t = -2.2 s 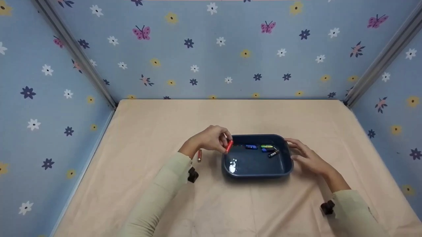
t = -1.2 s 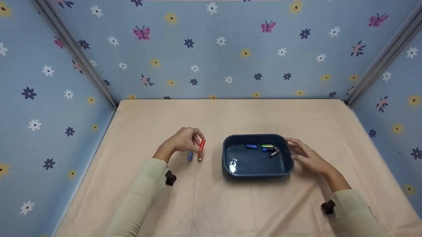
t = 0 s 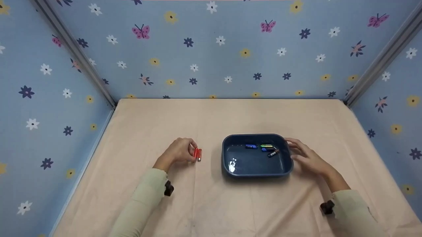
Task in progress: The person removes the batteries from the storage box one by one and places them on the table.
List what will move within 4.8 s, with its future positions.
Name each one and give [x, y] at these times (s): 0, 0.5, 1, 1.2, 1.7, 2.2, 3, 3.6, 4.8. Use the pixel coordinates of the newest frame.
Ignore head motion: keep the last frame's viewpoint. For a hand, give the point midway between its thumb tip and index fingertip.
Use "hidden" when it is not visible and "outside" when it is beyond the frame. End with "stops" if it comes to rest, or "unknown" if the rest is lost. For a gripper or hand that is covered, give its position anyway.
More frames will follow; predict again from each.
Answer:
left hand: [191, 152] [191, 153] [193, 145] [193, 144] [201, 141] [215, 142] [230, 142] [241, 144] [246, 148]

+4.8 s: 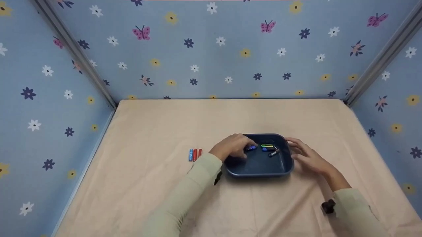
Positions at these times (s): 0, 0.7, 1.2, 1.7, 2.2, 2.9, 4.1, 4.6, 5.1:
black battery with blue end: [251, 148] [254, 154] [255, 155] [253, 156] [252, 152] [242, 146] [207, 143] [200, 145] [203, 151]
left hand: [247, 148] [250, 152] [250, 153] [248, 153] [247, 150] [237, 143] [203, 141] [195, 143] [199, 150]

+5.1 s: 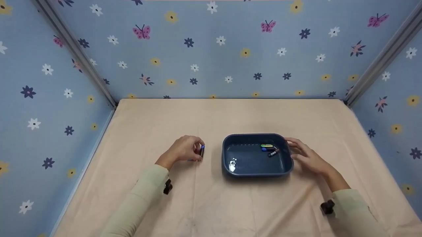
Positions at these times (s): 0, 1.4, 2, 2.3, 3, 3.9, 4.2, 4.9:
left hand: [199, 149] [197, 152] [198, 149] [201, 147] [219, 140] [237, 140] [245, 141] [257, 144]

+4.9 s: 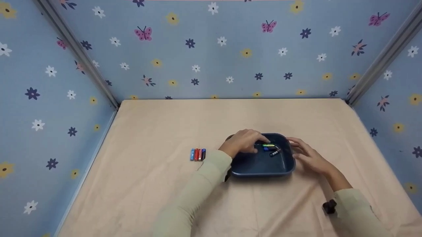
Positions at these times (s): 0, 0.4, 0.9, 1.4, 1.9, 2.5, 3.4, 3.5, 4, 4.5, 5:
dark blue battery: [269, 149] [269, 149] [269, 149] [270, 151] [268, 152] [268, 152] [266, 156] stops
left hand: [259, 143] [264, 147] [263, 149] [264, 150] [265, 150] [265, 152] [262, 153] [263, 153] [262, 154] [264, 155] [260, 153]

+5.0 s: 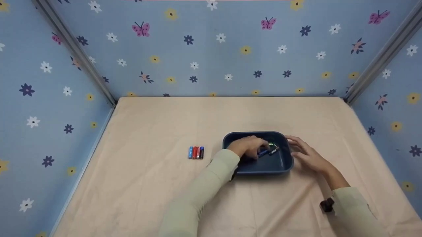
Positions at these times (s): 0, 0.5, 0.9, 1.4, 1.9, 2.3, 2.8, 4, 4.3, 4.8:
dark blue battery: [263, 153] [262, 153] [259, 150] [251, 146] [236, 140] [219, 138] [199, 137] [186, 149] stops
left hand: [259, 151] [257, 151] [254, 148] [246, 146] [231, 140] [216, 137] [195, 136] [181, 148] [182, 150] [184, 150]

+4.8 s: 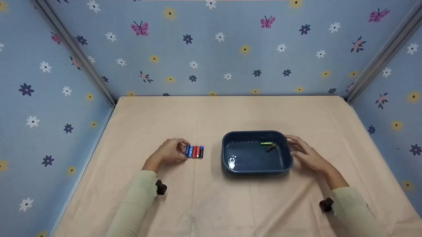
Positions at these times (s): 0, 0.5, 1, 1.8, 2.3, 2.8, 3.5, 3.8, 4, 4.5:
left hand: [183, 150] [183, 149] [182, 142] [198, 137] [208, 133] [219, 132] [238, 132] [243, 134] [245, 137] [253, 142]

